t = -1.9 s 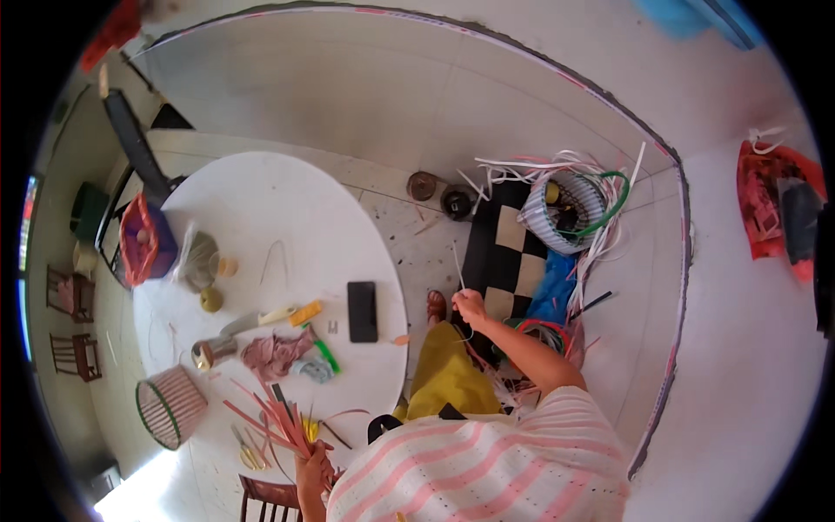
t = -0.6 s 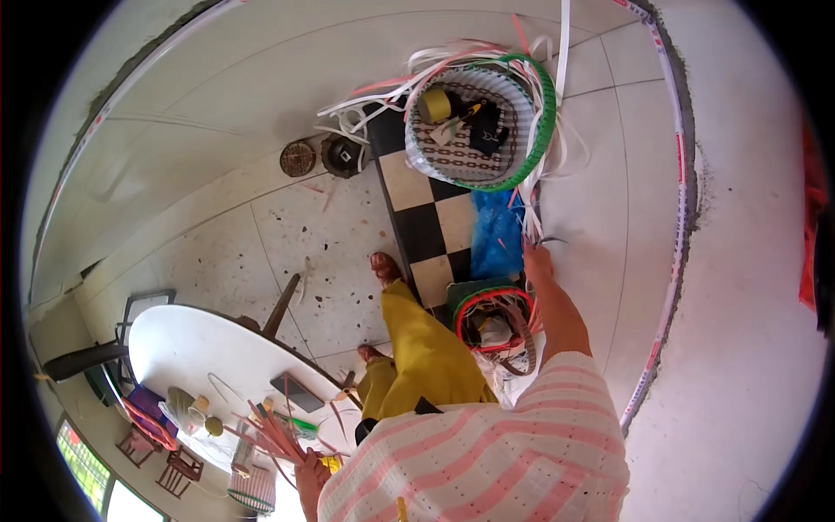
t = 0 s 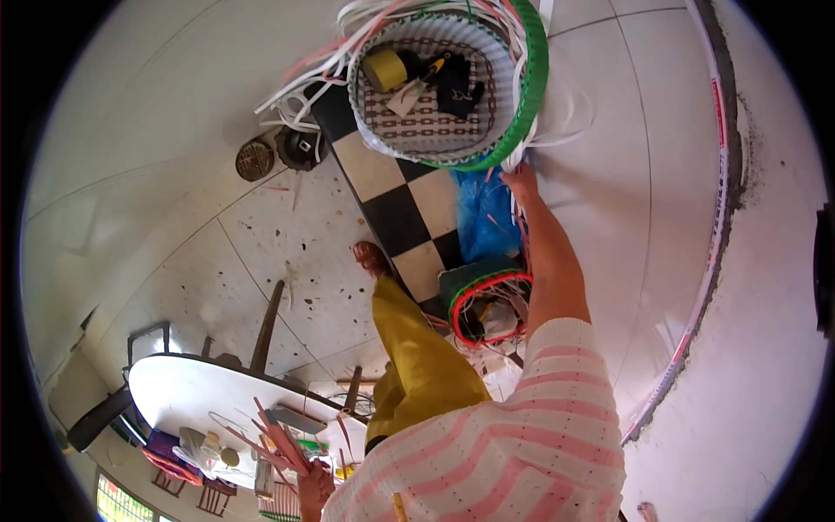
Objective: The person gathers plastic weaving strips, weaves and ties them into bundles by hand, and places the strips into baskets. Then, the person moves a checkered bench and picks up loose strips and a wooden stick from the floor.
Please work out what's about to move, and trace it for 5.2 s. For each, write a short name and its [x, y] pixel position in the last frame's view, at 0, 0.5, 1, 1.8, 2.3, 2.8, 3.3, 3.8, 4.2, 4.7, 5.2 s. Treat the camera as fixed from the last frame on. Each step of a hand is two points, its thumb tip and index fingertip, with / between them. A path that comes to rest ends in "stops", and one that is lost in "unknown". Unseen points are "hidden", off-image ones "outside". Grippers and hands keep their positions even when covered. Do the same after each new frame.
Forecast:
bundle of pink plastic strips: [284, 446] [293, 461] [325, 519] outside outside [293, 473] [316, 422] [317, 421] [342, 439] [310, 465] outside
bunch of long white and pink strips: [519, 78] [550, 151] [566, 196] [415, 489] outside [306, 490] [231, 364] [244, 292] [258, 329] [283, 482] hidden
thin white tie strip: hidden hidden hidden hidden hidden [393, 454] [375, 262] [373, 162] [356, 175] [305, 368] outside
short pink strip scraps: [290, 191] [290, 191] [290, 191] [290, 191] [290, 191] [290, 191] [290, 191] [290, 191] [304, 225] [289, 414] hidden
left hand: [319, 460]/[324, 468] [326, 468]/[330, 476] [349, 516]/[356, 519] outside outside [327, 476]/[321, 470] [343, 421]/[343, 418] [315, 411]/[318, 410] [345, 426]/[348, 422] [320, 465]/[321, 452] outside
right hand: [504, 169]/[509, 158] [541, 200]/[537, 209] outside outside outside [314, 467]/[329, 466] [335, 222]/[337, 222] [303, 191]/[289, 181] [313, 223]/[316, 222] [321, 418]/[321, 412] outside

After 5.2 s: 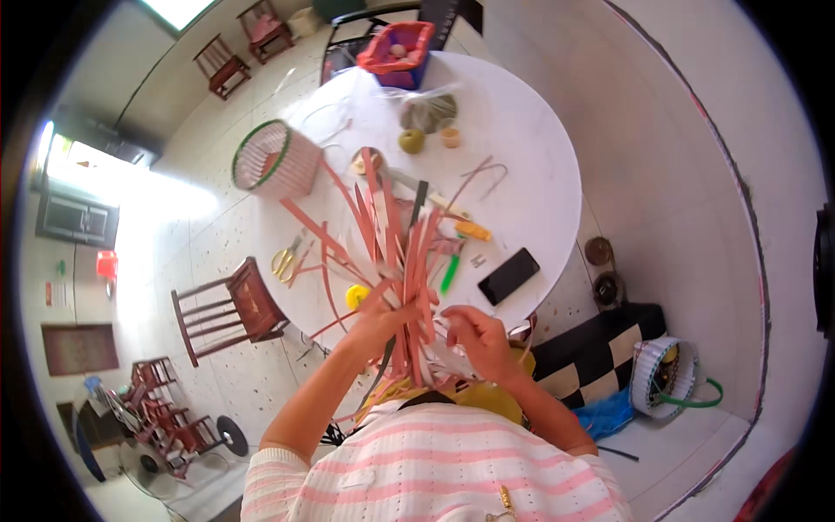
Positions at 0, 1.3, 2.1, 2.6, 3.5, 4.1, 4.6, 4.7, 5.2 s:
bundle of pink plastic strips: [398, 281] [285, 336] [372, 352] [378, 304] [421, 335] [338, 333] [429, 386] [426, 392] [426, 413]
thin white tie strip: [440, 320] [344, 328] hidden hidden [379, 356] [384, 359] [407, 389] [415, 385] [412, 394]
left hand: [420, 299]/[428, 301] [327, 347]/[329, 336] [414, 400]/[409, 380] [391, 320]/[388, 294] [443, 362]/[433, 308] [352, 335]/[360, 321] [430, 375]/[441, 355] [419, 385]/[432, 379] [410, 401]/[403, 393]
right hand: [447, 328]/[441, 320] [370, 313]/[369, 307] [403, 278]/[402, 266] [366, 386]/[362, 381] [361, 324]/[361, 313] [423, 380]/[432, 376] [407, 379]/[409, 367] [414, 375]/[423, 364] [425, 399]/[428, 392]

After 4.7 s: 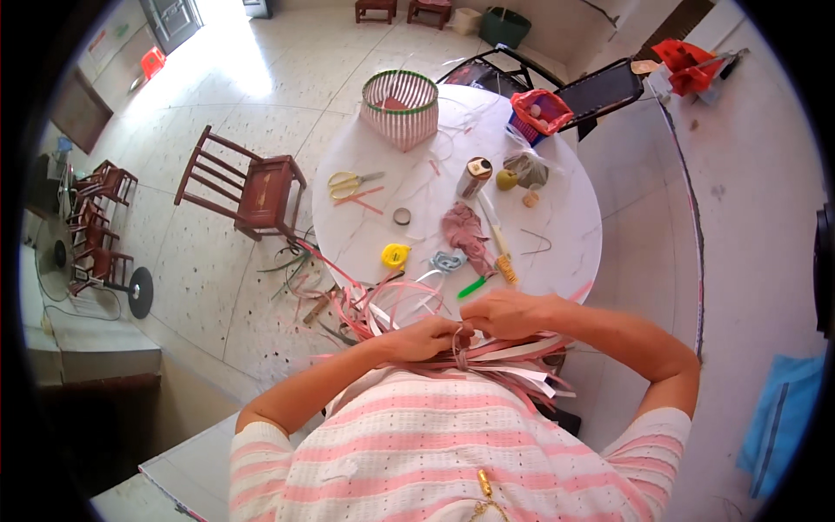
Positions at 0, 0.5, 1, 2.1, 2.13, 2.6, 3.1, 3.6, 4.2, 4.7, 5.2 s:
bundle of pink plastic strips: [463, 350] [451, 367] [451, 365] [448, 366] [448, 366] [438, 357] [448, 357] [447, 353] [439, 357] stops
thin white tie strip: [459, 339] [449, 346] [451, 341] [444, 346] [445, 346] [442, 351] [451, 346] [446, 329] [437, 337] [440, 340] [440, 344]
left hand: [463, 341]/[468, 343] [450, 349]/[441, 341] [453, 343]/[459, 327] [447, 330]/[447, 339] [447, 330]/[447, 337] [420, 354]/[417, 350] [436, 335]/[429, 349] [459, 325]/[459, 327] [436, 314]/[433, 321] [445, 332]/[440, 322] [441, 339]/[440, 344]
right hand: [471, 329]/[473, 327] [460, 354]/[457, 353] [460, 329]/[455, 338] [451, 350]/[456, 348] [451, 347]/[456, 348] [481, 333]/[486, 339] [478, 341]/[495, 348] [460, 292]/[449, 313] [442, 321]/[437, 316] [448, 328]/[452, 327] [448, 333]/[452, 331]

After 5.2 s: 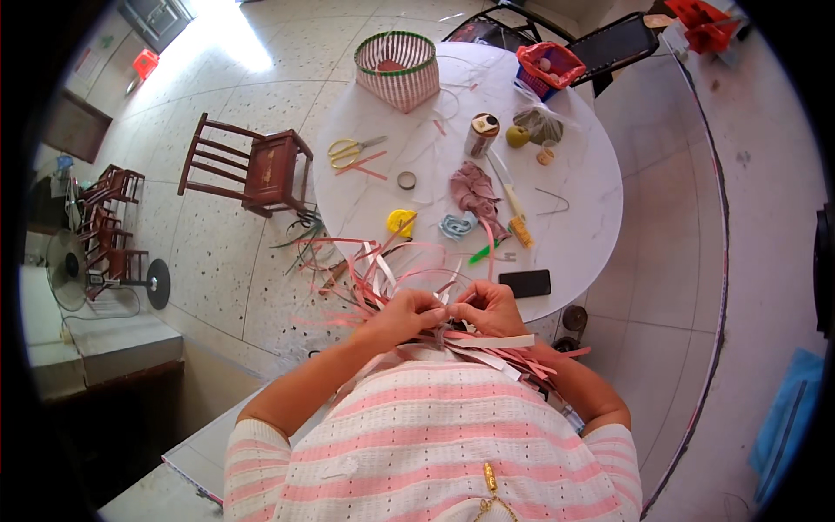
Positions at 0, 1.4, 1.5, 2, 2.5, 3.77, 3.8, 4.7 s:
bundle of pink plastic strips: [444, 337] [439, 326] [442, 322] [521, 258] [620, 338] [679, 365] [676, 374] [660, 363]
left hand: [444, 314]/[444, 319] [422, 339]/[429, 319] [425, 339]/[448, 313] [533, 278]/[530, 286] [605, 346]/[656, 280] [599, 368]/[633, 362] [592, 373]/[630, 374] [684, 362]/[694, 331]
right hand: [451, 308]/[456, 306] [468, 346]/[467, 332] [465, 355]/[460, 350] [458, 313]/[514, 284] [636, 324]/[643, 316] [736, 395]/[748, 395] [736, 390]/[747, 393] [645, 378]/[658, 358]

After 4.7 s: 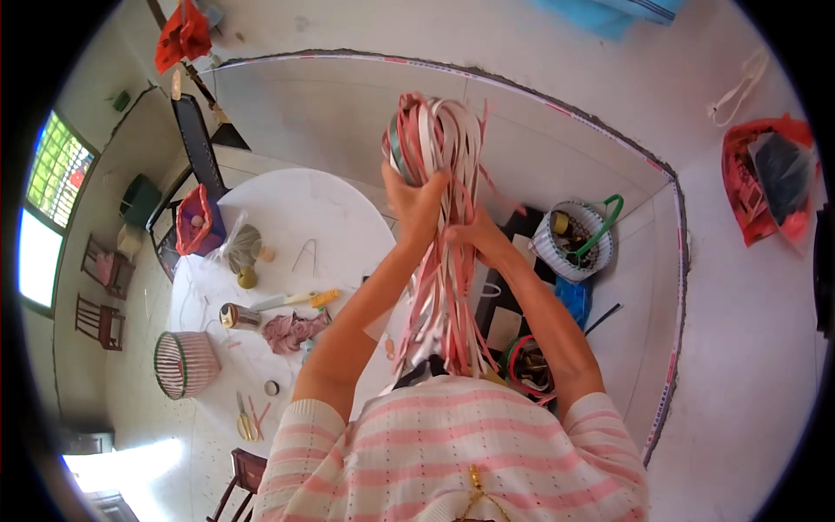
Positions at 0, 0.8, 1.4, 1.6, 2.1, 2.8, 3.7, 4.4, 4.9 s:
bundle of pink plastic strips: [440, 202] [507, 141] [431, 135] [386, 155] [448, 273] [509, 216] [548, 208] [566, 249] [558, 252]
left hand: [442, 172]/[412, 152] [534, 171]/[525, 151] [463, 123]/[467, 103] [413, 167]/[415, 151] [431, 271]/[446, 258] [503, 232]/[509, 209] [539, 198]/[545, 186] [561, 243]/[570, 239] [555, 247]/[562, 240]
right hand: [446, 230]/[441, 195] [497, 112]/[507, 95] [500, 272]/[480, 264] [508, 301]/[506, 298] [556, 200]/[556, 194] [557, 289]/[547, 291] [560, 225]/[557, 224] [560, 291]/[558, 294] [488, 380]/[496, 381]

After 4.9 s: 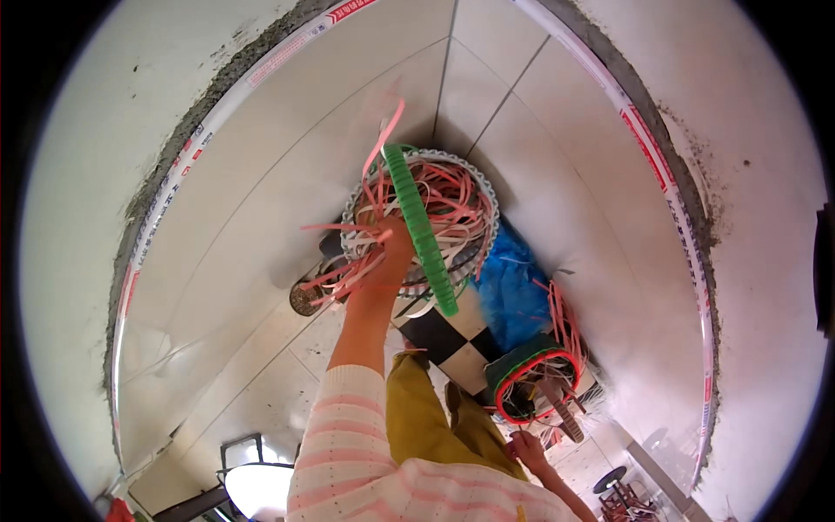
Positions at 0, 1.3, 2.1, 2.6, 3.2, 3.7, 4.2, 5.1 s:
bundle of thin white strips: hidden [563, 409] [598, 437] [630, 474] [612, 458] [544, 406] [377, 146] [409, 233]
left hand: [402, 231]/[397, 215] [424, 415]/[430, 399] [497, 446]/[507, 429] [590, 437]/[590, 413] [612, 469]/[607, 442] [534, 437]/[537, 416] [392, 202]/[371, 205] [407, 255]/[405, 238]
right hand: [506, 447]/[512, 438] [550, 412]/[550, 417] [583, 441]/[587, 433] [615, 483]/[621, 471] [589, 478]/[605, 457] [506, 486]/[541, 459] [494, 466]/[499, 458] [457, 485]/[453, 482]

